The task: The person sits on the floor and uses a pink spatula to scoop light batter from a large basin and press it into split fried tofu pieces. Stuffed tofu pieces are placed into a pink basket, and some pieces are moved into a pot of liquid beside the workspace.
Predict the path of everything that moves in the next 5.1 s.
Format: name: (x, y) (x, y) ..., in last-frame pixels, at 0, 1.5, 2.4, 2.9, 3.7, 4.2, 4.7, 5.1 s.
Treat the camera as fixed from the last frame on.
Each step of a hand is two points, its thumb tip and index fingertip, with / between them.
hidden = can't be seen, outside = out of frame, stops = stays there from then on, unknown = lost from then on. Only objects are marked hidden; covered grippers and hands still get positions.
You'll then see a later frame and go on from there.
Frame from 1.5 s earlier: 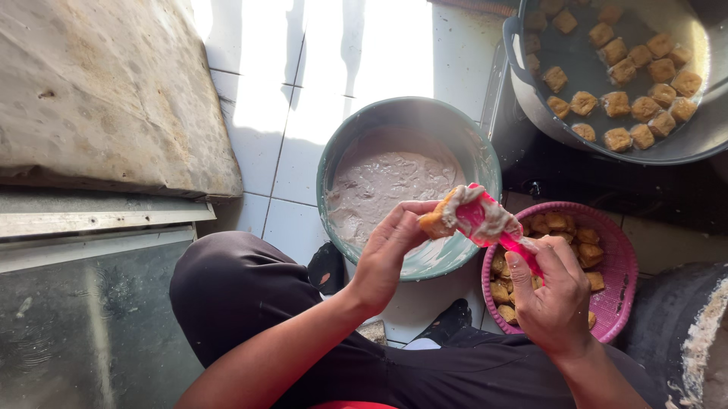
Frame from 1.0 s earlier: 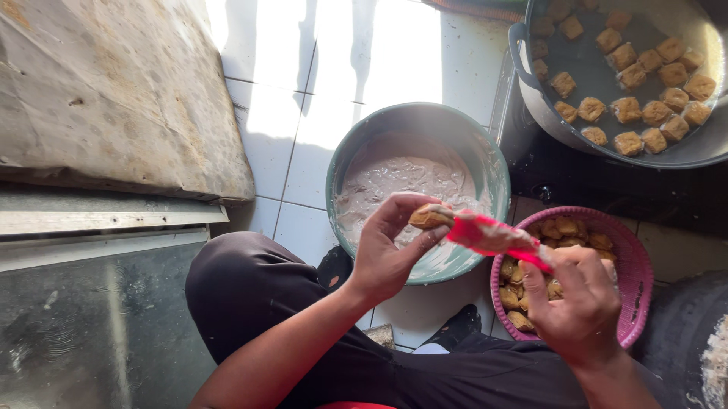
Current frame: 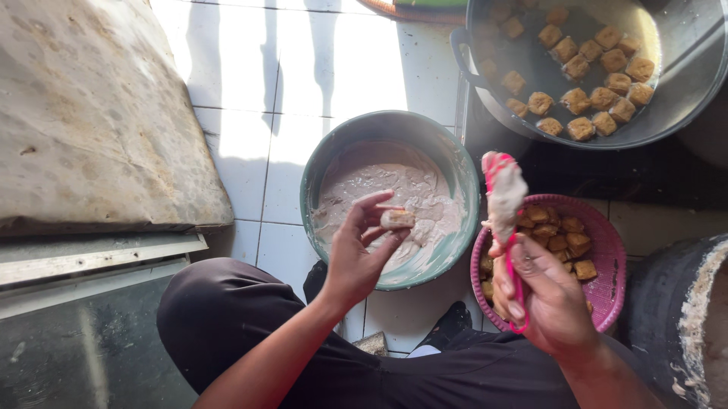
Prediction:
pink spatula: (505, 216) (582, 221) (475, 205) (472, 209) (467, 219) (468, 228) (442, 247) (442, 249)
fried tofu piece: hidden (557, 232) (440, 242) (444, 255) (433, 235) (396, 234) (386, 231) (395, 241)
left hand: (403, 237)/(389, 198) (442, 263)/(443, 237) (428, 244)/(431, 245) (436, 254)/(447, 247) (421, 266)/(424, 209) (415, 248)/(408, 213) (384, 223)/(396, 190) (413, 252)/(396, 194)
right hand: (523, 250)/(496, 251) (551, 230)/(566, 235) (452, 252)/(453, 239) (454, 257)/(454, 243) (477, 242)/(478, 233) (479, 245)/(494, 236) (465, 268)/(469, 258) (464, 275)/(454, 275)

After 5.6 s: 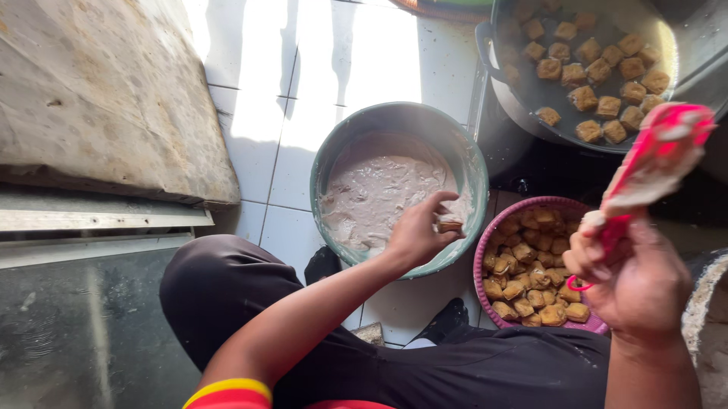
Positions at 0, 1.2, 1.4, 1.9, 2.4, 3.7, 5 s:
pink spatula: (643, 176) (586, 257) (557, 257) (570, 269) (619, 251) (514, 177) (495, 235)
fried tofu piece: hidden hidden hidden hidden (561, 282) (444, 229) (463, 235)
left hand: (462, 236)/(456, 195) (351, 188)/(306, 161) (352, 195)/(320, 166) (409, 267)/(414, 233) (400, 250)/(408, 217) (430, 230)/(443, 214) (462, 262)/(465, 210)
right hand: (639, 218)/(600, 238) (542, 270)/(551, 269) (516, 279)/(523, 270) (534, 297)/(536, 286) (573, 290)/(582, 280) (456, 222)/(472, 208) (501, 255)/(500, 250)

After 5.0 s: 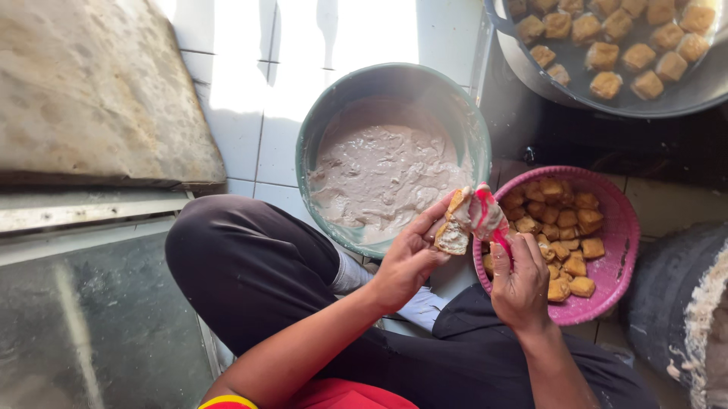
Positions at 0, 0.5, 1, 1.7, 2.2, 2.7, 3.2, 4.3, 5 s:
pink spatula: (491, 220) (475, 233) (429, 230) (449, 214) (432, 212) (426, 214) (485, 216) (553, 207) (426, 168)
fried tofu piece: (454, 224) (430, 218) (407, 195) (403, 186) (390, 194) (395, 186) (400, 189) hidden hidden
left hand: (451, 256)/(456, 195) (442, 230)/(436, 210) (400, 200)/(406, 186) (407, 198)/(409, 175) (390, 194)/(396, 183) (395, 199)/(397, 181) (399, 184)/(408, 182) (391, 189)/(404, 180) (382, 175)/(395, 183)
right hand: (497, 243)/(496, 236) (487, 250)/(499, 249) (448, 255)/(459, 248) (457, 244)/(446, 250) (450, 241)/(465, 236) (437, 242)/(429, 246) (491, 247)/(465, 251) (513, 220)/(528, 218) (416, 198)/(424, 188)

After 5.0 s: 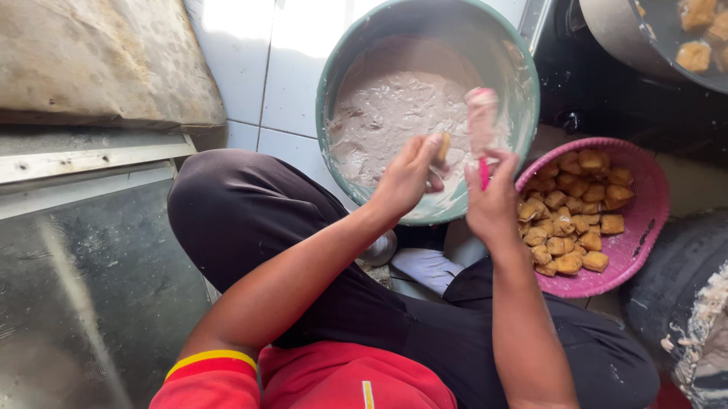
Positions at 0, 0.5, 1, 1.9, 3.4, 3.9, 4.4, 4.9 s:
pink spatula: (482, 134) (408, 211) (493, 167) (498, 169) (561, 185) outside outside (594, 177)
fried tofu piece: (440, 149) (434, 131) (452, 197) (470, 150) (497, 202) (681, 46) hidden hidden
left hand: (436, 140)/(444, 148) (425, 117)/(437, 129) (464, 189)/(447, 196) (458, 149)/(465, 152) (490, 218)/(504, 196) (494, 193)/(502, 150) (474, 177)/(493, 161) (474, 179)/(491, 146)
right hand: (465, 167)/(476, 157) (424, 214)/(419, 213) (463, 211)/(469, 206) (508, 203)/(478, 206) (497, 219)/(502, 196) (658, 62)/(658, 62) (693, 193)/(674, 197) (537, 203)/(552, 187)

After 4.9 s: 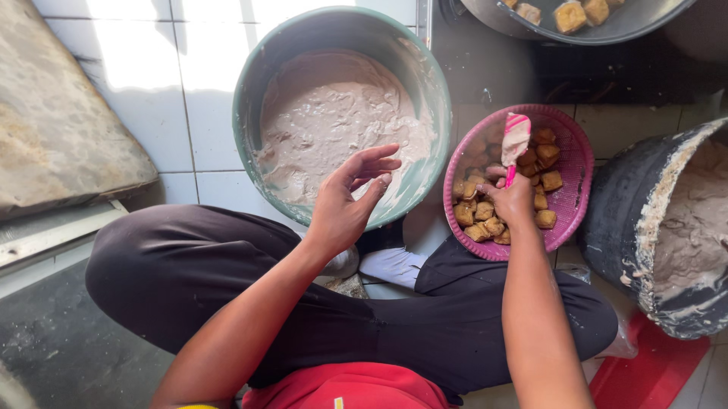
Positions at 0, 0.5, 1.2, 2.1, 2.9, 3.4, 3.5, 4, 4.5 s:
pink spatula: (514, 145) (537, 129) (476, 150) (418, 151) (423, 165) (400, 185) (412, 176) (465, 162) outside
fried tofu piece: hidden (470, 171) (412, 185) (394, 171) (368, 152) (363, 156) (366, 164) (404, 192) outside
left hand: (386, 180)/(394, 146) (386, 180)/(393, 148) (401, 187)/(393, 194) (393, 177)/(391, 155) (375, 167)/(363, 139) (368, 167)/(361, 151) (367, 175)/(363, 157) (403, 211)/(407, 182) (400, 198)/(397, 155)
right hand: (471, 181)/(481, 163) (483, 169)/(483, 162) (423, 189)/(422, 178) (422, 185)/(405, 187) (432, 185)/(438, 181) (422, 210)/(429, 202) (426, 206)/(424, 204) (405, 213)/(404, 191) (545, 28)/(544, 19)

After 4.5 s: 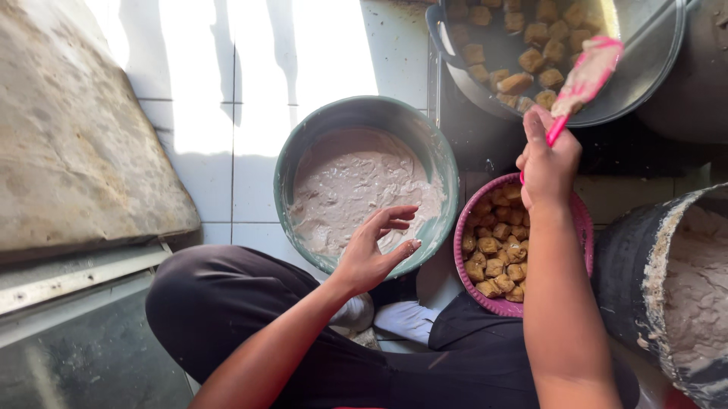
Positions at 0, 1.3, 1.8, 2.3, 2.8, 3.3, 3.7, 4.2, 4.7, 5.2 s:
pink spatula: (580, 82) (461, 185) (411, 225) (375, 255) (426, 207) (453, 197) (422, 212) (437, 206) (435, 210) (424, 215)
fried tofu piece: hidden (412, 232) (357, 188) (341, 187) (409, 244) (422, 247) (390, 201) (411, 208) (405, 218) (398, 213)
left hand: (417, 246)/(414, 211) (413, 243)/(410, 226) (359, 192)/(352, 176) (345, 188)/(339, 176) (405, 239)/(401, 244) (416, 241)/(425, 248) (386, 202)/(390, 201) (398, 223)/(409, 201) (420, 242)/(408, 200) (413, 228)/(406, 207)
right hand: (530, 117)/(530, 111) (418, 232)/(421, 225) (389, 252)/(380, 247) (389, 268)/(383, 265) (405, 251)/(413, 243) (436, 238)/(436, 233) (440, 234)/(419, 239) (450, 231)/(449, 225) (444, 238)/(449, 232) (435, 241)/(441, 236)

